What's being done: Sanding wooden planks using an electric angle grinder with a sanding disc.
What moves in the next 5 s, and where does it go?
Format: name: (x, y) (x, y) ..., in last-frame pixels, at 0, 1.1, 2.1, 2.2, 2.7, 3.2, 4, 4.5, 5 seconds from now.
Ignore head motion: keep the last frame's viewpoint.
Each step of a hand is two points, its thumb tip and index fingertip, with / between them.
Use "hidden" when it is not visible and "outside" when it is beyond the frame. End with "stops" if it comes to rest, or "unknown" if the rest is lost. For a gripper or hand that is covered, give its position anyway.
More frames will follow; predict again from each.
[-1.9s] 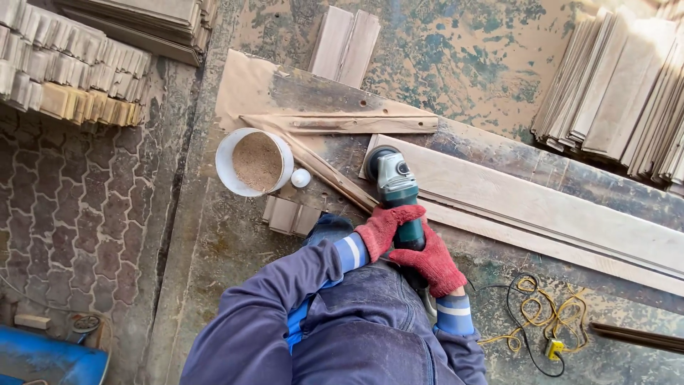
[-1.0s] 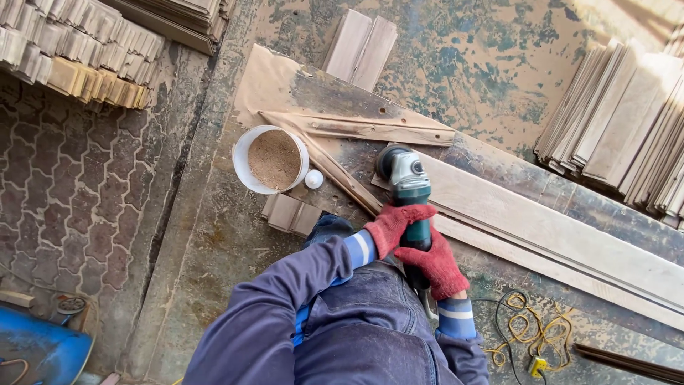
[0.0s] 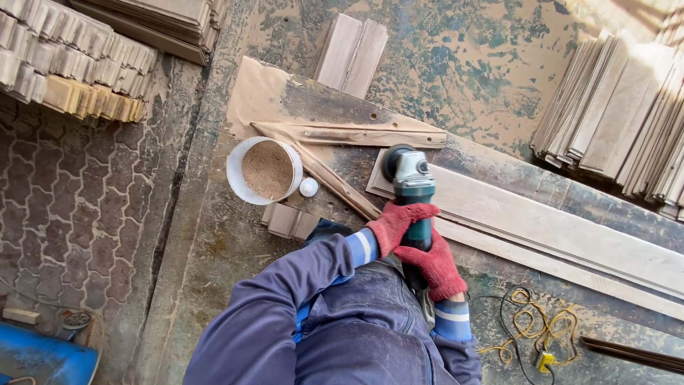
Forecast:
teal and silver angle grinder: (414, 195) (517, 256) (510, 251) (496, 249) (516, 258) (501, 260) (513, 253) (464, 249) (441, 246)
left hand: (432, 206)/(426, 204) (541, 280)/(519, 258) (534, 273)/(508, 249) (522, 274)/(496, 250) (537, 278)/(516, 251) (520, 285)/(506, 268) (535, 273)/(512, 250) (485, 270)/(471, 252) (465, 266)/(455, 251)
right hand: (388, 251)/(408, 237) (488, 300)/(500, 284) (486, 301)/(495, 283) (474, 301)/(483, 283) (485, 302)/(496, 286) (477, 307)/(487, 290) (482, 301)/(491, 288) (449, 304)/(457, 282) (437, 303)/(445, 281)

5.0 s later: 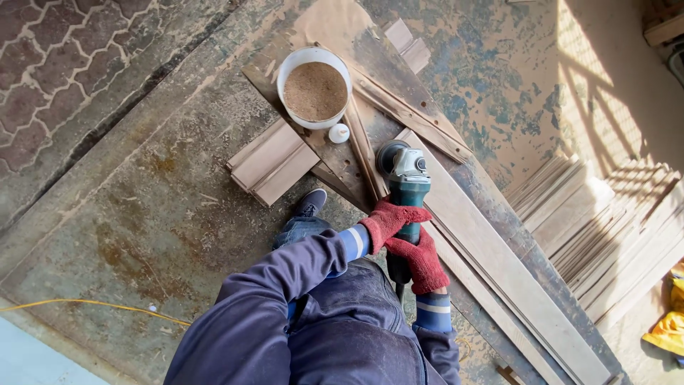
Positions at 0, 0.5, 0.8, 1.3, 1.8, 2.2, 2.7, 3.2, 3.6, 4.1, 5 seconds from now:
teal and silver angle grinder: (407, 194) (410, 200) (415, 204) (415, 201) (423, 201) (474, 239) (434, 199) (440, 200) (483, 245) (431, 191) (487, 251)
left hand: (422, 218)/(415, 210) (429, 219)/(416, 209) (434, 225)/(415, 222) (428, 223)/(420, 211) (439, 217)/(424, 205) (482, 264)/(467, 247) (453, 223)/(438, 210) (453, 219)/(439, 208) (492, 269)/(477, 254) (448, 212)/(434, 202) (499, 276)/(482, 258)
right hand: (382, 244)/(395, 233) (381, 251)/(395, 239) (384, 252)/(397, 242) (386, 250)/(399, 238) (395, 246)/(409, 236) (432, 269)/(441, 264) (400, 243)/(411, 236) (407, 241)/(418, 233) (442, 269)/(450, 267) (398, 236)/(409, 228) (451, 275)/(456, 271)

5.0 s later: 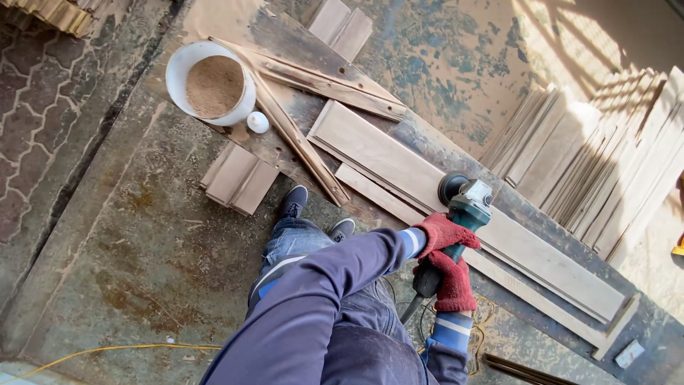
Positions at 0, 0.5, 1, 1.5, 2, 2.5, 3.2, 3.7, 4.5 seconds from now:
teal and silver angle grinder: (461, 222) (419, 195) (446, 217) (404, 188) (445, 213) (411, 198) (390, 185) (395, 179) (435, 218)
left hand: (477, 245)/(461, 230) (441, 217)/(426, 207) (458, 237)/(446, 224) (426, 203)/(412, 196) (459, 236)/(445, 222) (433, 218)/(418, 210) (416, 201)/(403, 193) (421, 195)/(406, 185) (457, 241)/(440, 226)
right hand: (425, 254)/(432, 249) (389, 238)/(402, 229) (405, 250)/(415, 246) (378, 239)/(389, 224) (411, 250)/(419, 241) (383, 250)/(391, 236) (367, 238)/(375, 227) (374, 231)/(381, 223) (405, 267)/(413, 252)

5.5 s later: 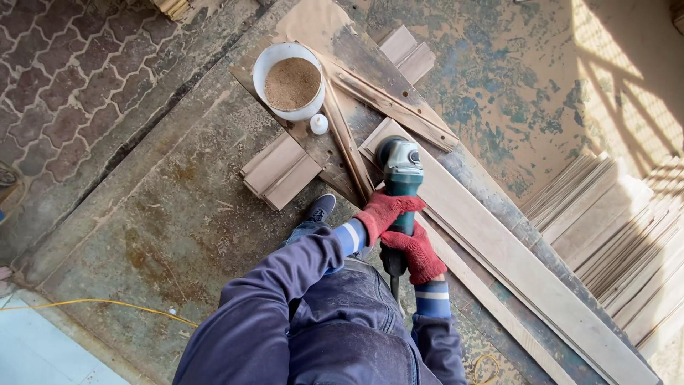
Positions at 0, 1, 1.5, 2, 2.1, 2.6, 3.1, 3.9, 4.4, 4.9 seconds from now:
teal and silver angle grinder: (402, 188) (407, 192) (404, 184) (457, 220) (463, 231) (470, 241) (462, 246) (491, 289) (494, 291) (475, 260)
wide grooved wooden plank: (497, 250) (497, 250) (497, 250) (497, 250) (497, 250) (481, 238) (482, 256) (479, 247) stops
left hand: (424, 203)/(411, 195) (424, 214)/(416, 208) (418, 194)/(408, 198) (460, 244)/(454, 240) (472, 250)/(458, 238) (492, 255)/(482, 239) (480, 255)/(473, 248) (495, 324)/(484, 299) (498, 325)/(483, 300) (486, 298)/(466, 273)
right hand: (377, 242)/(387, 226) (378, 240)/(390, 227) (370, 227)/(383, 217) (421, 251)/(423, 247) (456, 263)/(447, 261) (525, 270)/(549, 265) (530, 295)/(554, 291) (447, 324)/(459, 311) (450, 326)/(457, 311) (439, 307)/(450, 296)

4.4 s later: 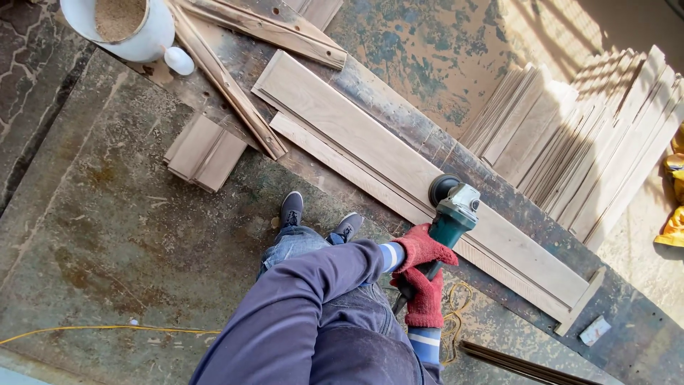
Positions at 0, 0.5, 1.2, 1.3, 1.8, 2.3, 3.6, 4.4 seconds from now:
teal and silver angle grinder: (447, 229) (422, 202) (455, 222) (468, 230) (478, 246) (489, 273) (460, 231) (437, 217)
left hand: (453, 261)/(440, 240) (438, 237)/(420, 217) (456, 263)/(449, 234) (459, 261)/(453, 228) (284, 52)/(249, 51) (419, 131)/(409, 116) (242, 88)/(239, 67) (451, 245)/(445, 231)
right hand: (410, 273)/(417, 257) (392, 257)/(404, 244) (420, 263)/(421, 253) (427, 265)/(431, 253) (435, 285)/(444, 258) (441, 294)/(462, 279) (430, 273)/(434, 243) (406, 265)/(413, 249)

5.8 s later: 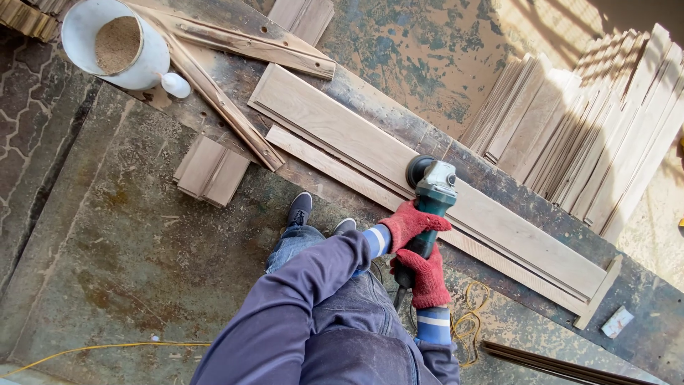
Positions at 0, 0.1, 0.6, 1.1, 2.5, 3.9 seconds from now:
teal and silver angle grinder: (431, 206) (420, 200) (450, 216) (433, 205) (429, 199) (483, 275)
left hand: (448, 228)/(436, 213) (440, 221)/(428, 209) (468, 238)/(455, 221) (453, 225)/(439, 212) (448, 220)/(434, 208) (438, 177)/(427, 159)
right hand: (400, 250)/(413, 246) (393, 246)/(407, 240) (416, 258)/(429, 252) (406, 253)/(419, 245) (400, 248)/(413, 239) (439, 297)/(454, 280)

